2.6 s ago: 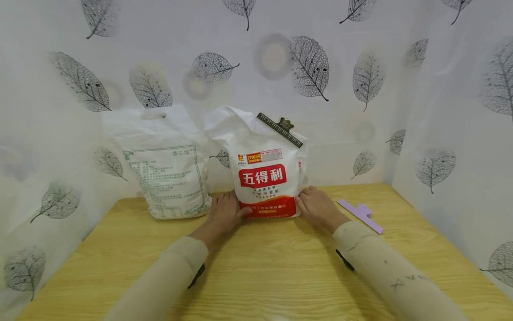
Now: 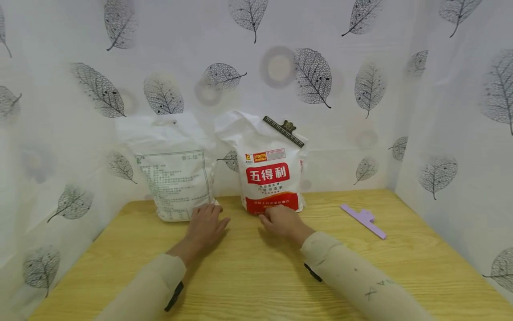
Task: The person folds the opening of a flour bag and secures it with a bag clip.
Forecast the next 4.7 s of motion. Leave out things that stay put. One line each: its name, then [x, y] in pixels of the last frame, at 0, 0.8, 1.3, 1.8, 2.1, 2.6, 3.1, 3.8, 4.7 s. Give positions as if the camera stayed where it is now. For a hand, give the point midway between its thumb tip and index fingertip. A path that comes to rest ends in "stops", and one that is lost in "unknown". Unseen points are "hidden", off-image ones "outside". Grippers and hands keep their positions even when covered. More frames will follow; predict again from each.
left hand: [225, 215] [204, 219] [191, 219] [174, 219] [168, 217] [170, 212] [172, 213] [173, 219] [172, 224]
right hand: [263, 223] [247, 228] [237, 227] [226, 223] [218, 214] [214, 216] [214, 217] [213, 223] [215, 230]

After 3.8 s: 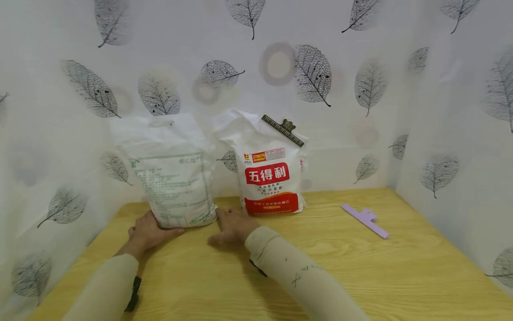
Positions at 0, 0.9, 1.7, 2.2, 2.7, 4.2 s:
white flour bag with green print: [171, 173] [171, 176] [173, 180] [176, 183] [177, 184] [186, 186]
left hand: [171, 221] [169, 226] [171, 229] [175, 232] [176, 228] [187, 231]
right hand: [212, 225] [214, 232] [215, 232] [217, 238] [218, 236] [221, 234]

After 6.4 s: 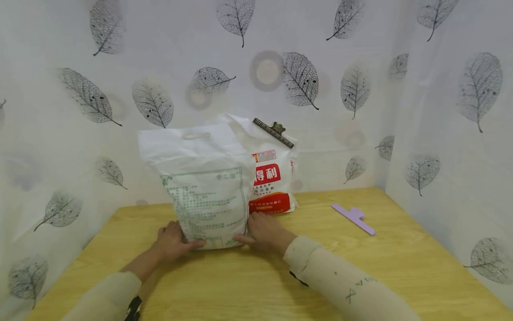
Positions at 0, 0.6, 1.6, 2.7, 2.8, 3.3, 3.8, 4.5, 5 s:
white flour bag with green print: [203, 187] [203, 187] [214, 188] [227, 188] [229, 188] [238, 188] [248, 189] [256, 189] [256, 188]
left hand: [199, 232] [199, 232] [210, 234] [223, 236] [225, 236] [234, 236] [241, 236] [242, 229] [221, 199]
right hand: [242, 234] [241, 233] [246, 230] [260, 229] [261, 229] [269, 228] [278, 228] [288, 225] [300, 204]

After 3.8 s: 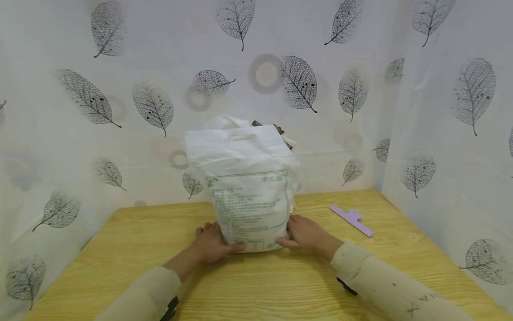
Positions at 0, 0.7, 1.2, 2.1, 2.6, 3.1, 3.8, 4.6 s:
left hand: [240, 237] [241, 230] [220, 200] [236, 123] [267, 134] [269, 148] [261, 157] [262, 157]
right hand: [276, 229] [287, 227] [299, 206] [299, 162] [297, 162] [294, 166] [299, 180] [334, 179]

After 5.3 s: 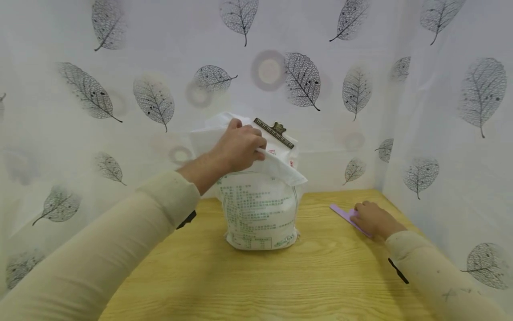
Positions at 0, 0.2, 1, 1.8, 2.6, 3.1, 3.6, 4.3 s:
purple bag clip: [350, 219] [351, 219] [339, 169] [316, 175] [283, 168] [279, 164] stops
left hand: [264, 156] [264, 157] [264, 156] [264, 157] [265, 150] [264, 144] [261, 142] [235, 125]
right hand: [354, 213] [353, 214] [343, 170] [321, 172] [289, 164] [282, 155] [282, 151] [295, 143]

